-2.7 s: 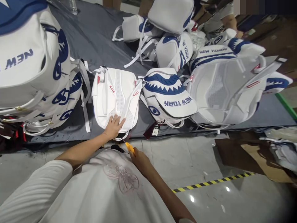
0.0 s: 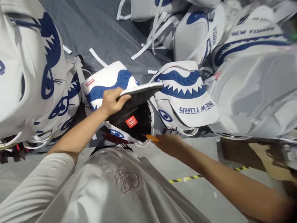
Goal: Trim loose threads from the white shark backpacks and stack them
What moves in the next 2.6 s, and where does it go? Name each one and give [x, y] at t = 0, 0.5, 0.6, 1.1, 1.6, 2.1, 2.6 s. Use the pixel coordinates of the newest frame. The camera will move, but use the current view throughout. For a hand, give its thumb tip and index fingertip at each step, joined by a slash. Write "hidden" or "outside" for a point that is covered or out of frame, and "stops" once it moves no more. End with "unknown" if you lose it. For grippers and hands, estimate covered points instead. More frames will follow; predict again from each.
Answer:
orange air blow gun: hidden [150, 109] [151, 124] [142, 140] [142, 128] [144, 121] [140, 130]
white shark backpack: [118, 102] [115, 98] [112, 99] [121, 101] [138, 99] [148, 98] [145, 99]
left hand: [132, 97]/[125, 99] [126, 94]/[121, 99] [126, 93]/[122, 98] [136, 96]/[129, 100] [148, 97]/[137, 100] [159, 107]/[147, 107] [155, 102]/[141, 104]

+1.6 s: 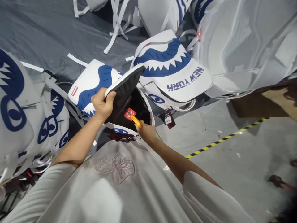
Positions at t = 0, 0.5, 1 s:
orange air blow gun: [135, 121] [134, 114] [135, 124]
white shark backpack: [109, 99] [117, 94] [114, 96]
left hand: [115, 93]/[111, 99] [130, 100]/[122, 103] [123, 97]/[115, 102]
right hand: [134, 125]/[139, 124] [134, 119]/[137, 119] [138, 129]/[140, 124]

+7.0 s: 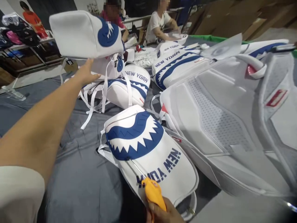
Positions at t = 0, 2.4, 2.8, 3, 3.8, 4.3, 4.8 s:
white shark backpack: [87, 35] [55, 73] stops
white shark backpack: [148, 155] outside outside outside outside outside outside
left hand: [100, 71]/[87, 59] outside outside outside outside outside outside

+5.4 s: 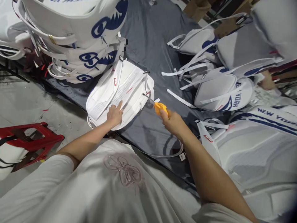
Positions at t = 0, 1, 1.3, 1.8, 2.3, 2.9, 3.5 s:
orange air blow gun: [161, 110] [128, 141] [117, 133] [123, 129] [122, 127] [121, 143] [108, 141]
white shark backpack: [120, 95] [120, 94] [121, 94] [121, 92] [120, 91] [123, 90] [121, 91]
left hand: [121, 109]/[120, 103] [92, 96]/[94, 99] [96, 94]/[99, 99] [92, 92]/[101, 98] [91, 89]/[103, 99] [98, 88]/[110, 97] [102, 92]/[105, 95]
right hand: [157, 110]/[157, 116] [127, 143]/[128, 145] [115, 135]/[116, 137] [119, 133]/[125, 134] [118, 130]/[122, 132] [117, 148]/[118, 149] [106, 144]/[108, 148]

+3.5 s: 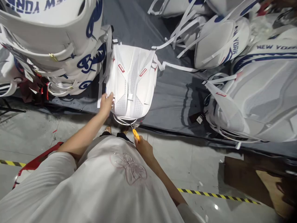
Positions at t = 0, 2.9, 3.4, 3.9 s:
orange air blow gun: [136, 134] hidden [161, 103] [169, 103]
white shark backpack: [132, 82] [156, 69] [152, 67] [150, 67]
left hand: [114, 92]/[116, 93] [185, 72]/[169, 73] [182, 49]/[164, 59] [171, 47]/[157, 62]

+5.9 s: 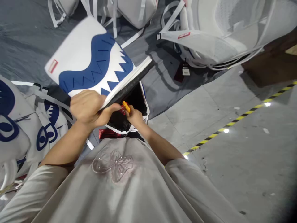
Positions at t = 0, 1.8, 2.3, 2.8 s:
orange air blow gun: [126, 107] [143, 100] [139, 100] [135, 100]
white shark backpack: [100, 74] [102, 85] [105, 91] [108, 97]
left hand: [122, 106]/[103, 107] [103, 77]/[98, 87] unknown
right hand: [125, 111]/[128, 108] [138, 104]/[140, 104] unknown

